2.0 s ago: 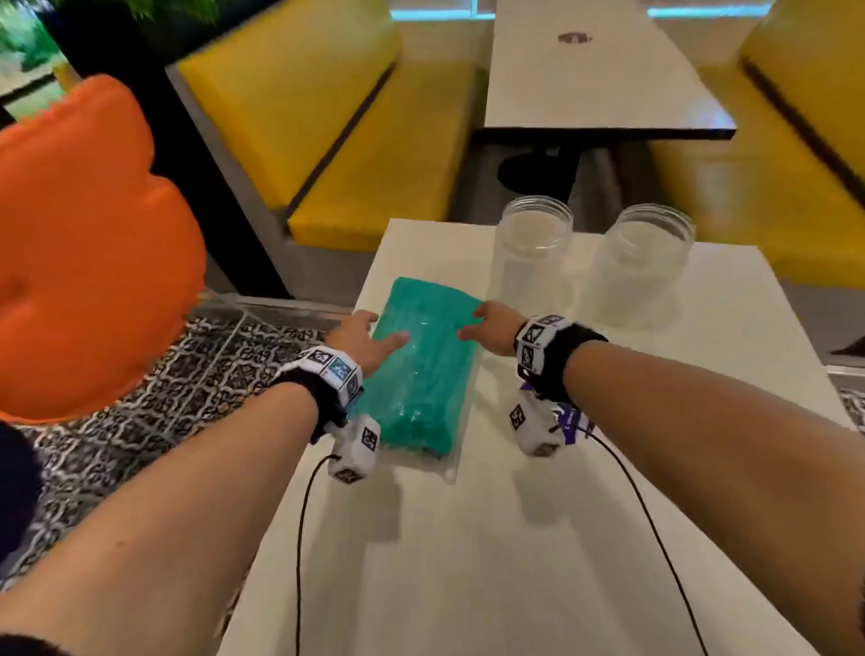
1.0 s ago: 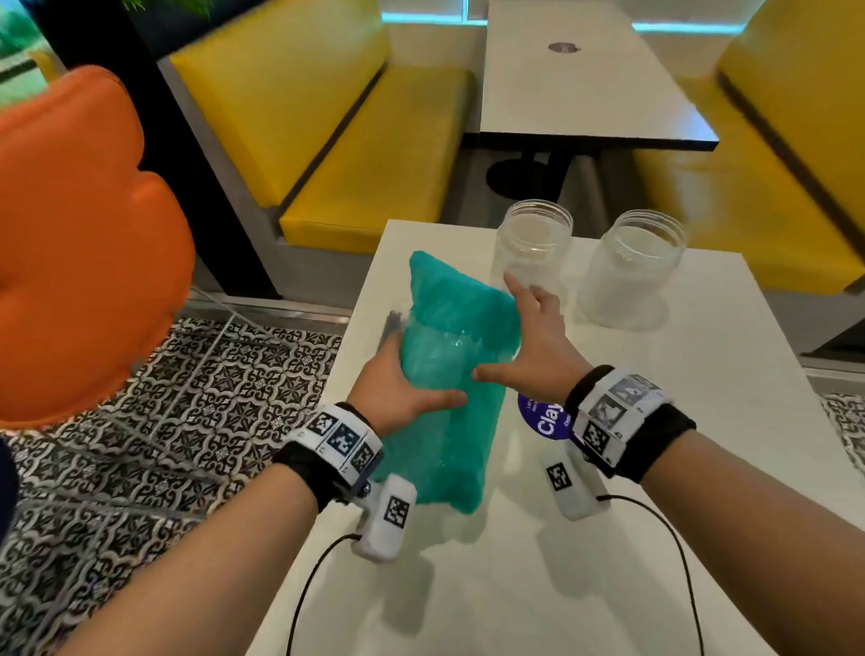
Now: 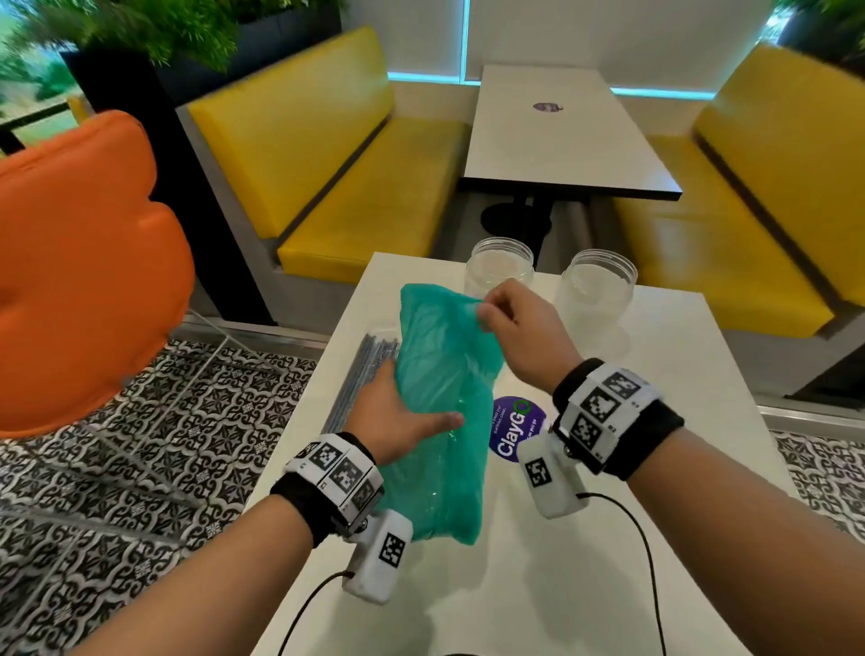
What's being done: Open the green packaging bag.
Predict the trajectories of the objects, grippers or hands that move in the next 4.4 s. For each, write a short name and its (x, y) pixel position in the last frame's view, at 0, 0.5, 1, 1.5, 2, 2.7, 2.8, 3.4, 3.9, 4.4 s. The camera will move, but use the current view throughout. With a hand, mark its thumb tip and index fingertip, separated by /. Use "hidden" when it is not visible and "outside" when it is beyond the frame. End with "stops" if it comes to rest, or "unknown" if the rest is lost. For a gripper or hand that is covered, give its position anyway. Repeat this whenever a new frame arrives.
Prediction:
green plastic packaging bag: (441, 410) (431, 392) (424, 395) (421, 383) (428, 368) (436, 345) (436, 348) (433, 346) (442, 336) (434, 350)
left hand: (463, 417)/(419, 368) (444, 399)/(413, 362) (433, 405)/(406, 357) (413, 432)/(406, 380) (410, 375)/(410, 356) (425, 351)/(412, 323) (441, 384)/(427, 340) (427, 373)/(393, 307) (418, 352)/(386, 289) (453, 379)/(435, 322)
right hand: (480, 302)/(482, 310) (450, 342)/(469, 317) (505, 282)/(506, 288) (506, 258)/(501, 270) (494, 228)/(498, 227) (440, 288)/(449, 264) (439, 292)/(448, 264) (434, 351)/(429, 315) (453, 345)/(451, 305) (445, 370)/(447, 308)

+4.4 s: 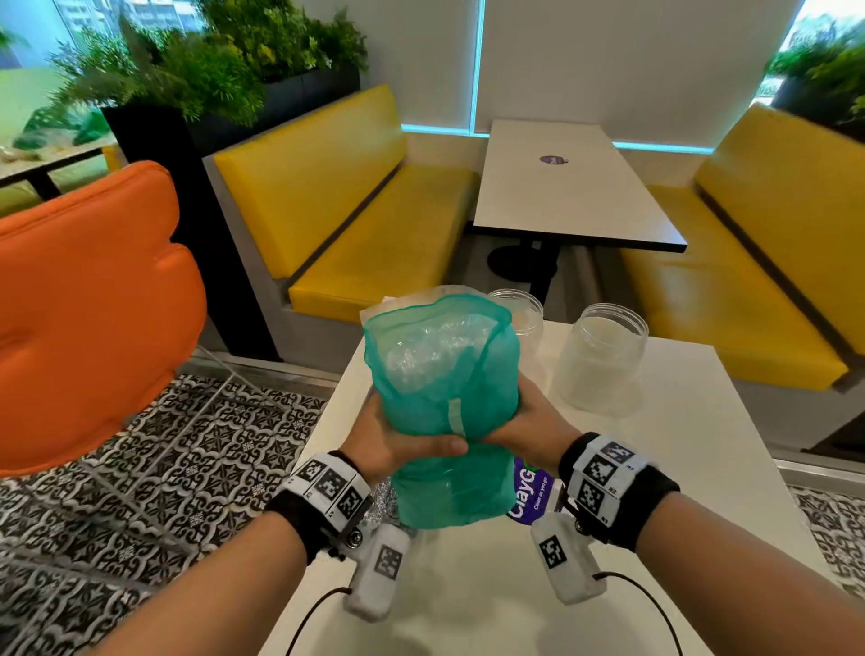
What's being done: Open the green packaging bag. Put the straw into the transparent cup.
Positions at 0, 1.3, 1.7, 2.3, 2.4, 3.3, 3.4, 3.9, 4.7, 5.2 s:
green plastic packaging bag: (446, 413) (404, 421) (417, 445) (423, 463) (420, 472) (436, 455) (436, 455) (432, 463) (412, 433) (423, 430)
transparent plastic cup: (523, 331) (513, 379) (534, 468) (548, 515) stops
bundle of clear wrapped straws: hidden hidden hidden hidden (477, 411) (474, 377) (489, 357) (513, 343) (563, 372) (526, 436)
left hand: (466, 447)/(447, 381) (418, 441)/(402, 395) (433, 472)/(409, 411) (440, 485)/(416, 412) (439, 490)/(417, 418) (448, 475)/(428, 409) (449, 477)/(427, 409) (445, 484)/(423, 418) (429, 451)/(410, 400) (439, 444)/(414, 391)
right hand: (458, 434)/(460, 368) (515, 385)/(506, 377) (519, 465)/(516, 462) (465, 430)/(453, 373) (462, 451)/(451, 383) (435, 378)/(451, 348) (447, 340)/(471, 317) (488, 304)/(507, 271) (550, 317)/(557, 317) (497, 415)/(527, 381)

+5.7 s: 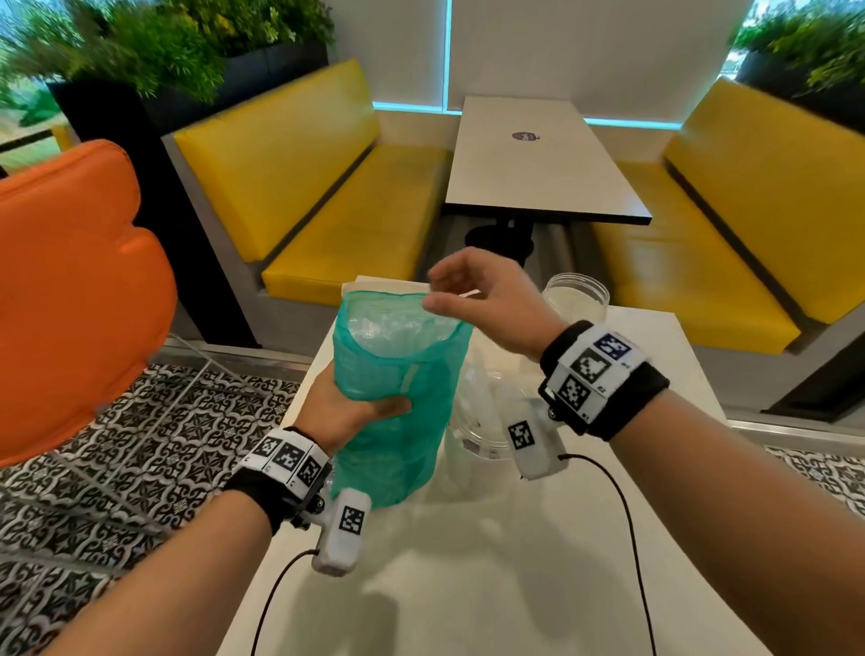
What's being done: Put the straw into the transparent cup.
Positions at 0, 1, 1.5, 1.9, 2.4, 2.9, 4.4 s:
green plastic packaging bag: (395, 395) (406, 413) (407, 406) (394, 409) (383, 397) (380, 401) (391, 409)
bundle of clear wrapped straws: hidden (414, 315) (434, 285) (485, 217) (518, 325) (490, 394) hidden
left hand: (413, 405)/(391, 355) (430, 413)/(409, 361) (423, 415)/(396, 368) (409, 413)/(387, 378) (402, 398)/(381, 364) (392, 399)/(376, 366) (412, 406)/(397, 351)
right hand: (421, 305)/(433, 274) (371, 346)/(386, 311) (407, 269)/(419, 251) (480, 161)/(494, 151) (501, 272)/(519, 262) (465, 371)/(502, 337) (370, 368)/(382, 321)

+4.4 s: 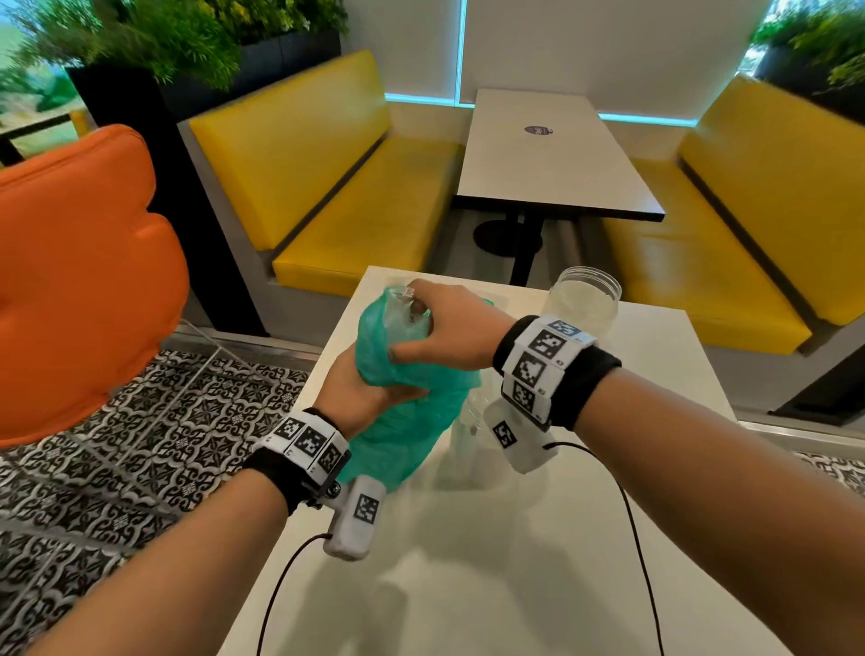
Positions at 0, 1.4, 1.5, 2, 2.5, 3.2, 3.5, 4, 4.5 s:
green plastic packaging bag: (406, 392) (418, 390) (420, 387) (402, 388) (396, 382) (401, 381) (397, 378) (403, 375) (408, 378)
bundle of clear wrapped straws: (404, 315) (443, 276) (456, 262) (539, 218) (547, 295) (507, 376) stops
left hand: (426, 391)/(412, 336) (434, 392)/(406, 349) (434, 388)/(407, 347) (419, 376)/(400, 348) (416, 371)/(393, 342) (417, 368)/(396, 336) (414, 364)/(393, 333) (418, 366)/(398, 336) (425, 376)/(404, 342)
right hand: (387, 351)/(399, 306) (420, 243)/(436, 237) (436, 222)/(452, 213) (554, 142)/(580, 135) (531, 237)/(549, 225) (478, 351)/(510, 304) (473, 353)/(487, 282) (484, 324)/(476, 306) (482, 334)/(478, 311)

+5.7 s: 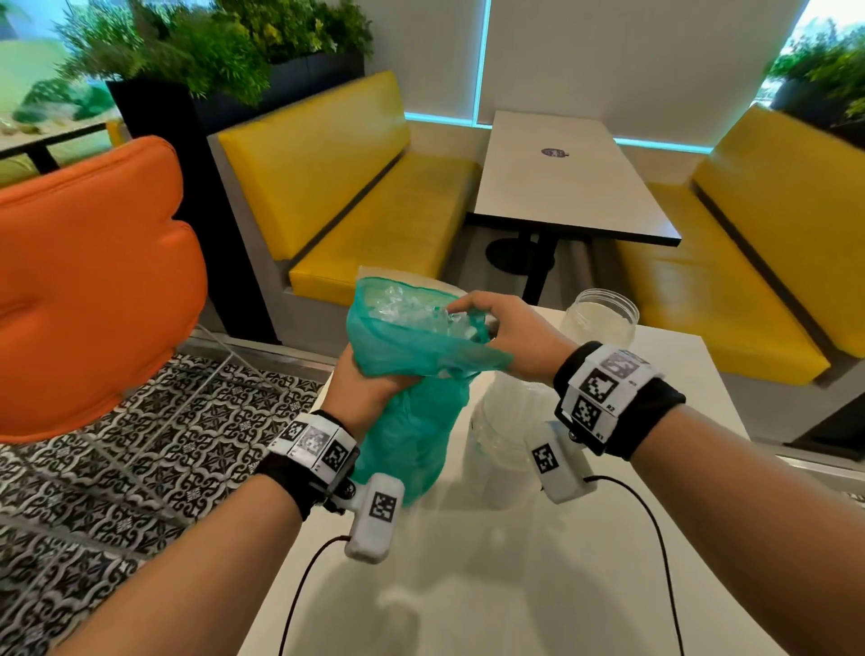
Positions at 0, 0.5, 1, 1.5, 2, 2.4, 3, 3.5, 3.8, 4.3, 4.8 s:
green plastic packaging bag: (415, 388) (419, 416) (426, 434) (437, 407) (439, 359) (428, 369) (433, 398) (434, 394) (429, 398) (448, 393) (441, 393)
bundle of clear wrapped straws: (426, 317) (419, 336) (427, 336) (444, 313) (454, 290) (454, 293) (460, 306) (469, 286) (487, 269) (490, 285) (511, 268)
left hand: (429, 376)/(412, 330) (443, 398)/(433, 344) (456, 410)/(443, 355) (465, 413)/(448, 339) (475, 393)/(417, 302) (458, 373)/(415, 312) (455, 386)/(420, 329) (454, 384)/(422, 331) (442, 385)/(416, 333) (449, 377)/(431, 332) (427, 365)/(420, 348)
right hand: (443, 357)/(443, 318) (389, 359)/(399, 352) (399, 367)/(408, 332) (416, 334)/(423, 322) (430, 308)/(441, 298) (416, 303)/(434, 293) (424, 321)/(443, 288) (447, 276)/(456, 263) (475, 254)/(485, 239) (471, 274)/(478, 263) (497, 248)/(506, 238)

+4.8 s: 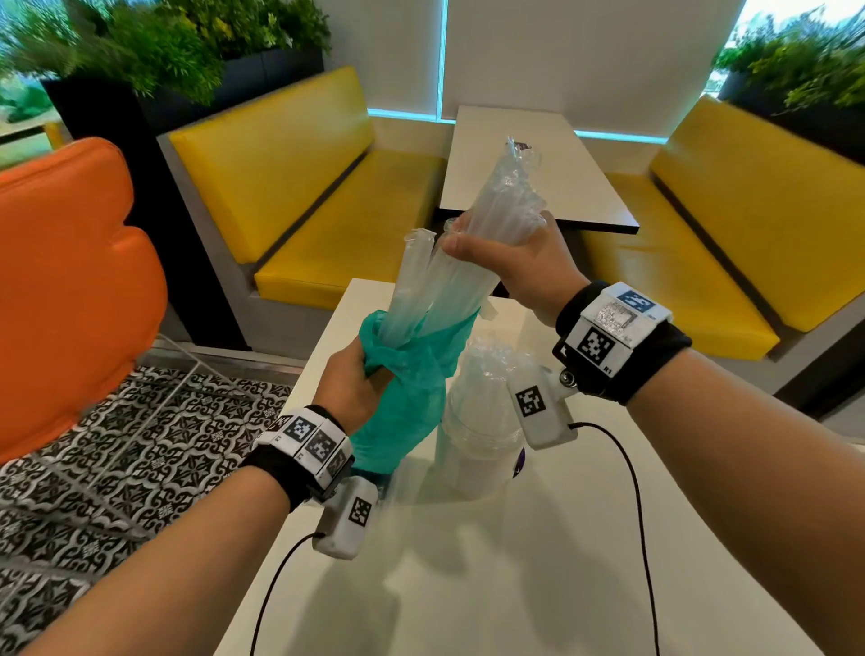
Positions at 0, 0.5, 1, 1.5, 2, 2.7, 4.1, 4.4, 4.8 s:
green plastic packaging bag: (407, 388) (415, 388) (401, 379) (398, 375) (399, 387) (407, 381) (395, 367) (395, 378) (405, 380)
transparent plastic cup: (478, 441) (478, 441) (478, 441) (478, 441) (478, 441) (478, 441) (458, 449) stops
bundle of clear wrapped straws: (464, 260) (473, 255) (478, 237) (492, 233) (486, 232) (581, 213) (516, 309) (515, 302) (504, 308)
left hand: (391, 361)/(383, 345) (414, 364)/(398, 339) (406, 362)/(384, 344) (410, 359)/(386, 347) (397, 370)/(385, 357) (406, 354)/(390, 351) (398, 342)/(380, 339) (401, 346)/(383, 346) (420, 348)/(407, 352)
right hand: (448, 241)/(457, 230) (455, 235)/(464, 225) (477, 198)/(486, 195) (498, 188)/(509, 187) (479, 188)/(488, 187) (610, 147)/(629, 150) (504, 255)/(529, 238) (509, 249)/(532, 236) (489, 259)/(515, 240)

